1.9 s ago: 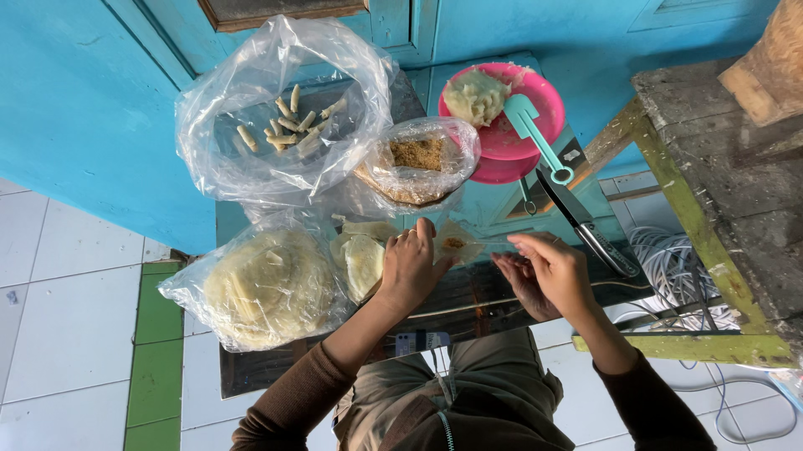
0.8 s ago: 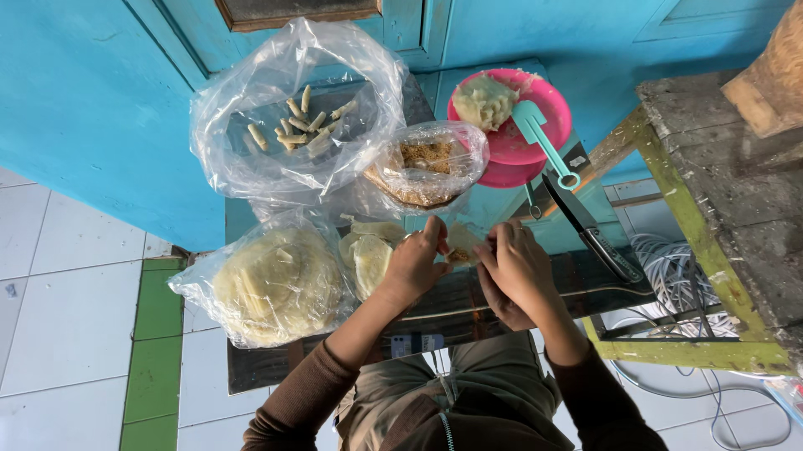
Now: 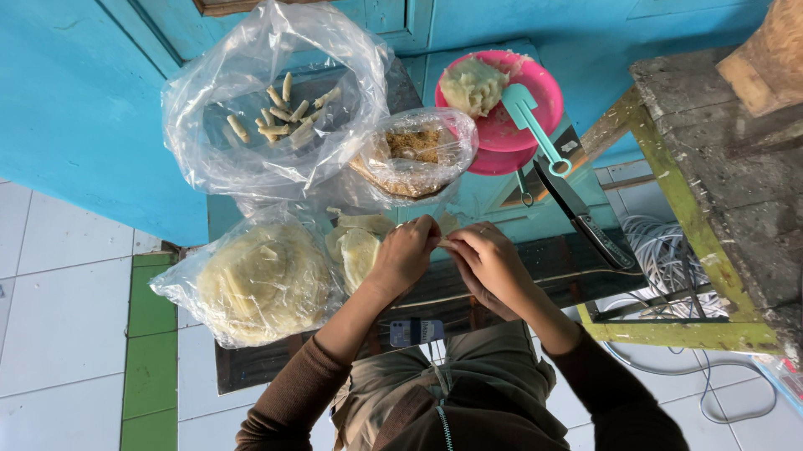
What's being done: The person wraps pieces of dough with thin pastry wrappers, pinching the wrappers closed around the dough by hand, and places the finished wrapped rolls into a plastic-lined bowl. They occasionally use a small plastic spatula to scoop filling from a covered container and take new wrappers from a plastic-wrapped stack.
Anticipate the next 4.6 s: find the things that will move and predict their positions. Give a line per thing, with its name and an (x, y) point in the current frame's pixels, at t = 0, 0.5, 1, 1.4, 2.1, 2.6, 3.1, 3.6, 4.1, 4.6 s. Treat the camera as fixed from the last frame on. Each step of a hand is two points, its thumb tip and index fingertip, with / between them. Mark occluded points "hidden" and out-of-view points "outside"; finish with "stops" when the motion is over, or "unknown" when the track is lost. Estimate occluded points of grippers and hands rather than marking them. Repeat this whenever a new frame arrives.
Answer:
thin pastry wrapper with filling: (444, 239) (445, 239) (444, 231) (443, 230) (441, 217) (442, 205) (335, 126) hidden hidden hidden
thin pastry wrapper: hidden hidden hidden hidden hidden hidden hidden hidden (374, 249) (415, 210)
left hand: (435, 237)/(432, 233) (433, 239)/(434, 240) (434, 231)/(424, 228) (434, 235)/(432, 237) (429, 218)/(427, 217) (403, 221)/(395, 206) (342, 269)/(332, 263) (345, 275)/(337, 263) (368, 277)/(344, 261) (364, 271)/(355, 259)
right hand: (452, 247)/(453, 236) (457, 241)/(459, 234) (455, 232)/(460, 226) (452, 236)/(454, 231) (451, 216)/(449, 213) (459, 213)/(447, 197) (372, 131)/(361, 125) (380, 286)/(369, 271) (378, 262)/(376, 257) (425, 180)/(418, 176)

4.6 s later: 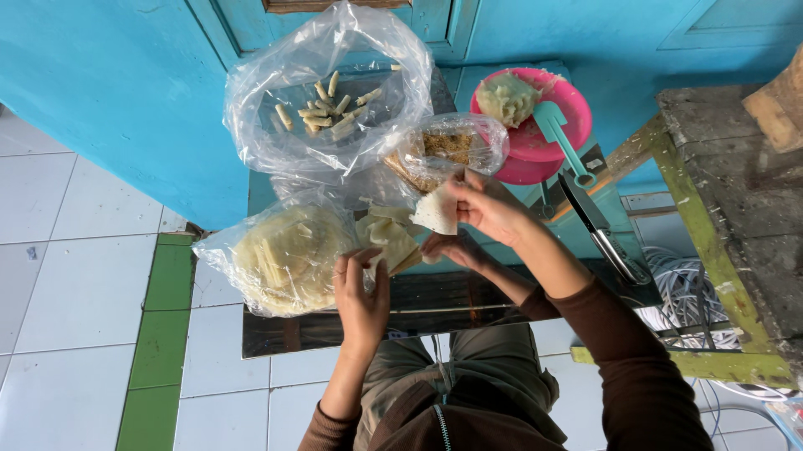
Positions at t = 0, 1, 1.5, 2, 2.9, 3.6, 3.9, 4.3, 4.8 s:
teal plastic spatula: (561, 139) (561, 139) (561, 139) (561, 139) (561, 139) (556, 130) (565, 130) (576, 122) (549, 124)
thin pastry wrapper: (437, 210) (483, 246) (483, 255) (484, 250) (477, 250) stops
left hand: (383, 263)/(376, 250) (469, 257)/(455, 250) (470, 256)/(455, 244) (469, 259)/(455, 246) (470, 260)/(453, 237) (466, 266)/(455, 245) (469, 267)/(460, 248) (468, 265)/(457, 248) (467, 263)/(454, 247)
right hand: (450, 183)/(443, 179) (529, 199)/(519, 186) (429, 223)/(423, 219) (429, 216)/(433, 213) (558, 166)/(572, 150) (576, 150)/(573, 138) (588, 152)/(583, 140) (604, 153)/(600, 140) (571, 155)/(567, 140)

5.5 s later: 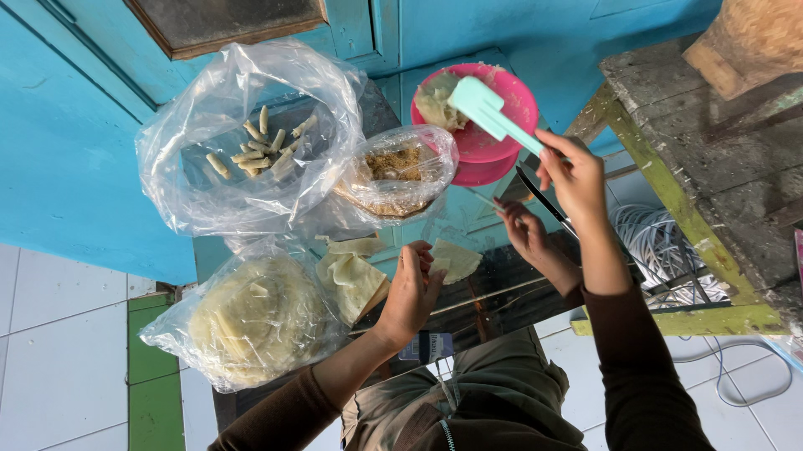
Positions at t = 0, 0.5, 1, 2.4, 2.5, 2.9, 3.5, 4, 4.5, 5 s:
teal plastic spatula: (504, 124) (494, 252) (514, 253) (495, 237) (498, 233) (505, 236) (516, 217) (520, 237) (510, 223) (509, 106)
right hand: (541, 154)/(537, 134) (543, 256)/(533, 246) (568, 256)/(552, 248) (540, 242)/(529, 232) (542, 238)/(530, 230) (550, 238)/(539, 230) (566, 217)/(557, 203) (567, 240)/(557, 228) (559, 230)/(553, 218) (545, 120)/(542, 107)

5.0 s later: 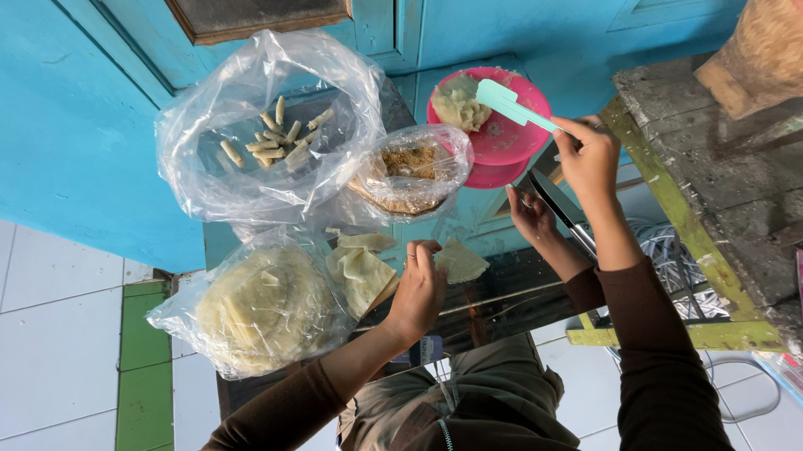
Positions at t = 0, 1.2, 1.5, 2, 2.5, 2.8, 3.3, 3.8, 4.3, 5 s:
teal plastic spatula: (522, 111) (513, 244) (507, 249) (523, 243) (504, 240) (504, 244) (514, 239) stops
right hand: (556, 128)/(554, 115) (560, 247)/(554, 236) (551, 256)/(546, 246) (573, 245)/(567, 235) (551, 241)/(542, 235) (554, 243)/(546, 236) (561, 243)/(553, 235) stops

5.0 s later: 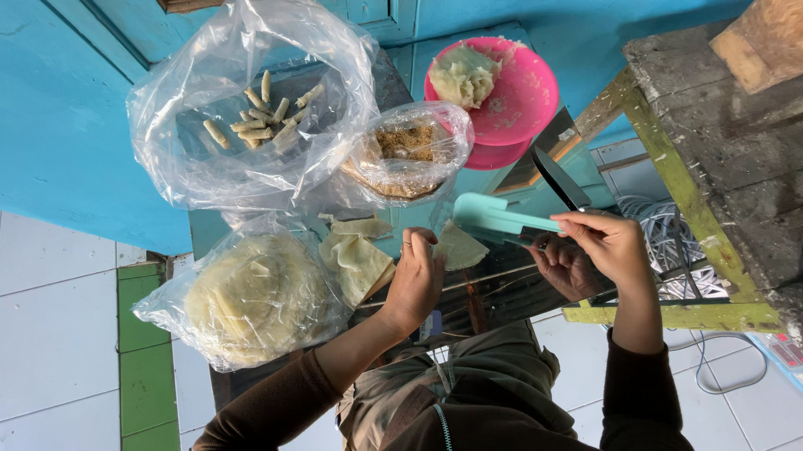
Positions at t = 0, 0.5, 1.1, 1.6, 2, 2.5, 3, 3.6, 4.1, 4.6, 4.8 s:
teal plastic spatula: (516, 219) (507, 233) (506, 227) (515, 224) (511, 240) (504, 233) (567, 153) (529, 117) stops
right hand: (563, 226)/(556, 216) (558, 237)/(551, 228) (557, 234)/(553, 222) (563, 240)/(561, 227) (557, 252)/(551, 242) (549, 243)/(544, 232) (611, 188)/(606, 175) (440, 148)/(442, 136) (444, 152)/(430, 146) (457, 134)/(455, 125) (485, 178)/(478, 169)

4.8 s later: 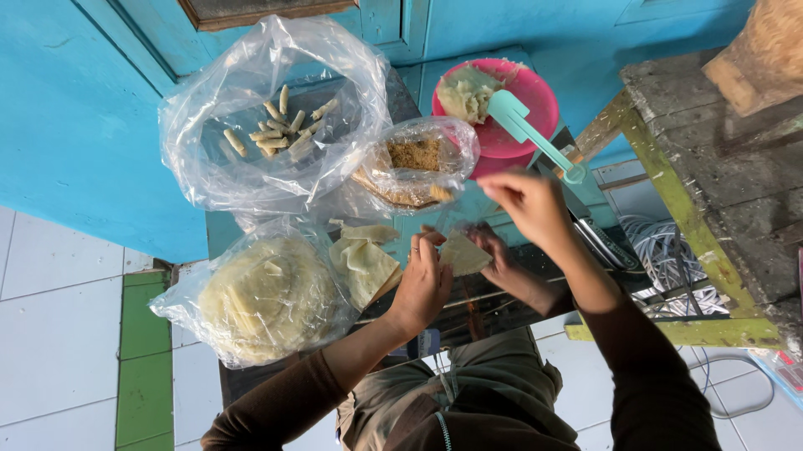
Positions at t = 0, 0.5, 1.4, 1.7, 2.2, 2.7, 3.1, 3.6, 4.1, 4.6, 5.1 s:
thin pastry wrapper: (463, 256) (463, 255) (464, 254) (463, 256) (458, 256) (457, 255) (456, 254) (455, 248) (453, 247) (450, 239) (450, 229)
left hand: (446, 266)/(439, 239) (442, 269)/(439, 239) (450, 272)/(442, 242) (441, 273)/(447, 255) (443, 270)/(447, 266) (445, 251)/(444, 245) (443, 258)/(444, 253) (444, 246)/(431, 240) (444, 243)/(435, 244) (431, 260)/(433, 242) (363, 278)/(379, 238)
right hand: (488, 191)/(482, 182) (506, 254)/(503, 243) (442, 185)/(452, 168) (480, 263)/(492, 253) (471, 269)/(472, 256) (468, 253)/(469, 247) (468, 261)/(470, 250) (466, 249)/(480, 240) (466, 244)/(468, 240) (464, 259)/(460, 237) (461, 234)/(447, 220)

